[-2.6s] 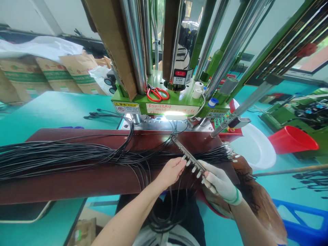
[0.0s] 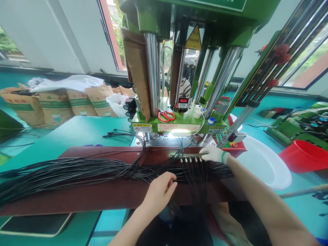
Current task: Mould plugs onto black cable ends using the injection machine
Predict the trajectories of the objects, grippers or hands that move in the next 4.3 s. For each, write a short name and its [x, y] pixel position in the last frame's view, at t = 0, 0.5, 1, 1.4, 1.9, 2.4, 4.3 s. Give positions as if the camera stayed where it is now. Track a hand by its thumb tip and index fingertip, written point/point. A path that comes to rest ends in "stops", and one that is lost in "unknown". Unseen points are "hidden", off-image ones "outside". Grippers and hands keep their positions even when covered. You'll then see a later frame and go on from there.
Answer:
metal jig bar with pegs: [192, 155] [184, 150] [186, 152] stops
bunch of black cables with connectors: [196, 181] [194, 175] [195, 174] [195, 174] [195, 176] [194, 177] [184, 169]
bunch of black cables with moulded plugs: [178, 152] [178, 152] [178, 152] [178, 152] [178, 152] [178, 152] [182, 132]
left hand: [175, 183]/[176, 181] [165, 151]/[166, 148] [170, 156]/[168, 158] [170, 161]/[164, 166] [171, 158]/[164, 162] [169, 151]/[167, 151] [183, 139]/[183, 139]
right hand: [204, 157]/[202, 158] [201, 149]/[198, 148] [201, 149]/[197, 149] [201, 150]/[198, 150] [207, 145]/[203, 145] [204, 149]/[200, 147] [179, 133]/[177, 130]

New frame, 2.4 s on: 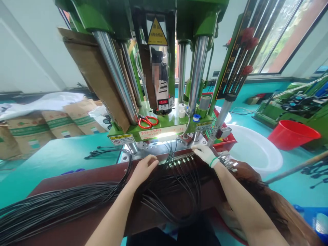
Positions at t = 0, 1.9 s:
bunch of black cables with connectors: [189, 182] [178, 176]
bunch of black cables with moulded plugs: [170, 153] [163, 143]
left hand: [158, 161]/[157, 160] [173, 144]/[172, 143]
right hand: [195, 150]/[192, 149] [166, 139]/[163, 136]

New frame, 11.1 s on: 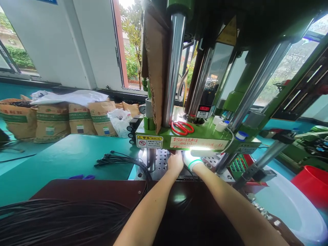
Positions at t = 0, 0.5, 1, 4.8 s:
bunch of black cables with connectors: [186, 181] [183, 183] [192, 177] [191, 191]
left hand: [180, 155]/[180, 153] [181, 155]/[179, 154] [186, 156]/[184, 155] outside
right hand: [181, 150]/[183, 149] [181, 151]/[182, 150] [197, 158]/[199, 159] outside/[255, 243]

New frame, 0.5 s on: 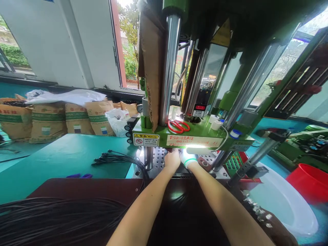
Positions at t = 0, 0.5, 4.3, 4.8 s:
bunch of black cables with connectors: [180, 181] [189, 174] [188, 188] [188, 188]
left hand: [178, 153]/[177, 152] [183, 154]/[181, 153] outside outside
right hand: [178, 150]/[179, 149] [194, 156]/[196, 157] outside/[249, 236] unknown

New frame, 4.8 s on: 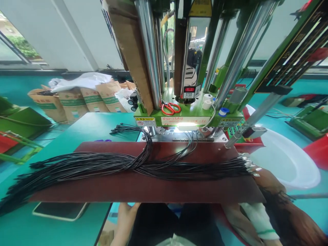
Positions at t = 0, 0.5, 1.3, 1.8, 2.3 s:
bunch of black cables with connectors: hidden hidden [194, 168] [205, 173] [212, 195]
left hand: [139, 195]/[134, 189] [137, 205]/[130, 200] [180, 168]/[179, 171] [179, 181]/[180, 181] [215, 245]/[209, 213]

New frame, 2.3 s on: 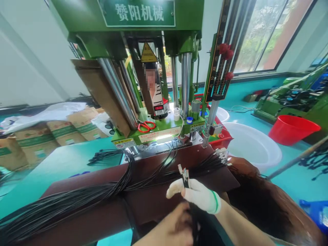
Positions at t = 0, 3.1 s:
metal jig bar with pegs: [172, 150] [192, 163]
bunch of black cables with connectors: [188, 191] [176, 177]
left hand: [194, 235]/[192, 210] [182, 172]/[181, 176]
right hand: [184, 193]/[172, 192] [196, 175]/[200, 181]

